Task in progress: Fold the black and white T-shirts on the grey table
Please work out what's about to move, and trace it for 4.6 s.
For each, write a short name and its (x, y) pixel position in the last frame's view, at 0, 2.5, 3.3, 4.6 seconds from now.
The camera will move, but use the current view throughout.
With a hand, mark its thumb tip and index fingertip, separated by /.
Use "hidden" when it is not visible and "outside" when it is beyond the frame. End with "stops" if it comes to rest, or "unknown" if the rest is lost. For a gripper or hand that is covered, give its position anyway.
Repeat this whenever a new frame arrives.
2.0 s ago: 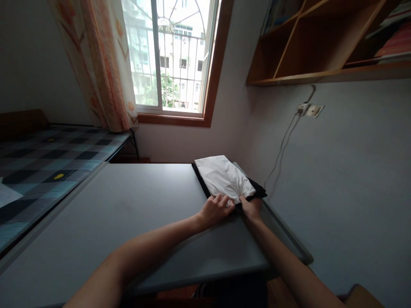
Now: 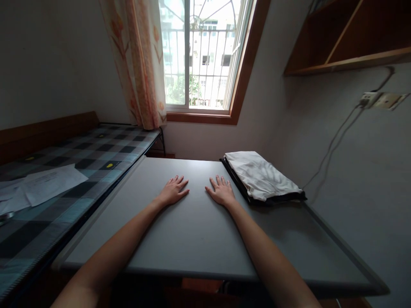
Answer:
white T-shirt: (259, 176) hidden (157, 178) hidden
black T-shirt with yellow and white print: hidden (247, 178) (254, 175) (157, 175)

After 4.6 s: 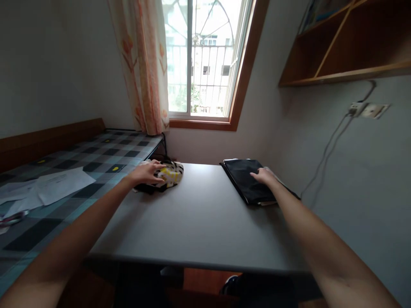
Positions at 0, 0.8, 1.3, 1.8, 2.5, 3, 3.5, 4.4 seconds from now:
plain black T-shirt: hidden (234, 166) (177, 151) (168, 177) (161, 175) stops
cream-white T-shirt: hidden (259, 202) (259, 202) (251, 180) (254, 172) (212, 173) (181, 174) (162, 174)
left hand: (164, 177)/(166, 163) (186, 175)/(183, 152) (172, 134)/(170, 130) (168, 181)/(169, 168) (173, 169)/(167, 164) unknown

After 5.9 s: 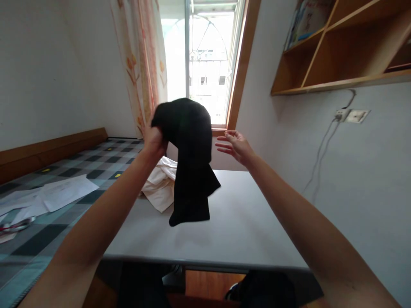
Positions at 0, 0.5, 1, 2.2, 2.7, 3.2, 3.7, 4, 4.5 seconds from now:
black T-shirt with pink lettering: (191, 154) (171, 168) (174, 169) (162, 181) stops
left hand: (169, 114)/(168, 106) (171, 178)/(167, 166) (173, 172)/(173, 158) (166, 159)/(160, 150) (174, 180)/(169, 163) (223, 203)/(221, 192) (218, 199)/(213, 189) stops
right hand: (224, 132)/(224, 133) (221, 172)/(221, 173) (229, 179)/(228, 179) (230, 188)/(228, 189) (230, 189)/(227, 189) (238, 189)/(237, 188) (230, 191)/(237, 186) unknown

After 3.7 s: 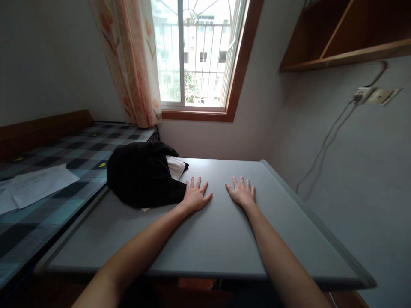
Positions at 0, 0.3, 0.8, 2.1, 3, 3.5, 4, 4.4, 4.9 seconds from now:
black T-shirt with pink lettering: (144, 175) (144, 175) (144, 175) (146, 177) (191, 178) (194, 180) (195, 180) (243, 180) (233, 189)
left hand: (212, 194)/(208, 181) (212, 194)/(208, 182) (211, 194)/(207, 182) (161, 151)/(154, 141) (229, 173)/(229, 164) (200, 206)/(200, 190) (191, 199)/(194, 191) (197, 214)/(201, 193) (196, 198)/(199, 190)

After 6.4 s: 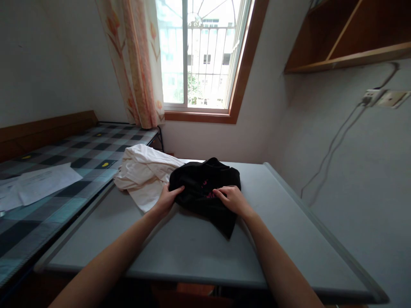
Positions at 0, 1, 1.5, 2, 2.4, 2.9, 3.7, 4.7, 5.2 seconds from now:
black T-shirt with pink lettering: (205, 190) (201, 192) (201, 192) (200, 192) (201, 193) (201, 193) (202, 193) (212, 172) (262, 99)
left hand: (186, 186)/(183, 180) (163, 182)/(169, 174) (172, 185)/(176, 173) (175, 179)/(174, 184) (169, 173)/(170, 177) (169, 174)/(172, 177) (171, 174)/(173, 179) (157, 137)/(153, 138) (179, 54)/(167, 24)
right hand: (212, 190)/(214, 197) (230, 183)/(229, 185) (220, 190)/(222, 177) (217, 193)/(216, 186) (230, 182)/(230, 185) (226, 184)/(227, 185) (238, 186)/(236, 174) (285, 123)/(272, 128) outside

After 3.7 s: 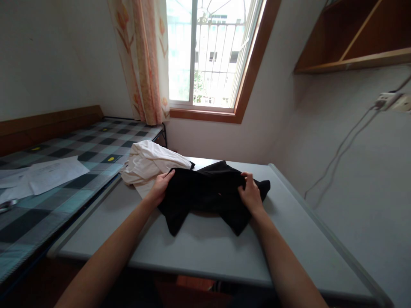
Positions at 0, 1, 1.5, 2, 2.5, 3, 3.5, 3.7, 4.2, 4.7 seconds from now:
black T-shirt with pink lettering: (207, 191) (220, 171) (290, 95) (290, 209) (249, 220) (252, 221) (250, 222) (250, 222) (252, 222) (254, 225)
left hand: (177, 171)/(179, 176) (166, 133)/(163, 134) (202, 51)/(194, 21) (208, 112)/(200, 79) (205, 183)/(203, 177) (204, 183)/(202, 176) (204, 184)/(202, 177) (204, 184)/(202, 177) (203, 184)/(202, 179) (202, 201)/(194, 207)
right hand: (243, 186)/(242, 174) (297, 124)/(282, 129) outside (369, 100)/(380, 73) (279, 188)/(280, 183) (305, 179)/(310, 179) (287, 187)/(288, 184) (290, 192)/(293, 189) (295, 193)/(306, 199) unknown

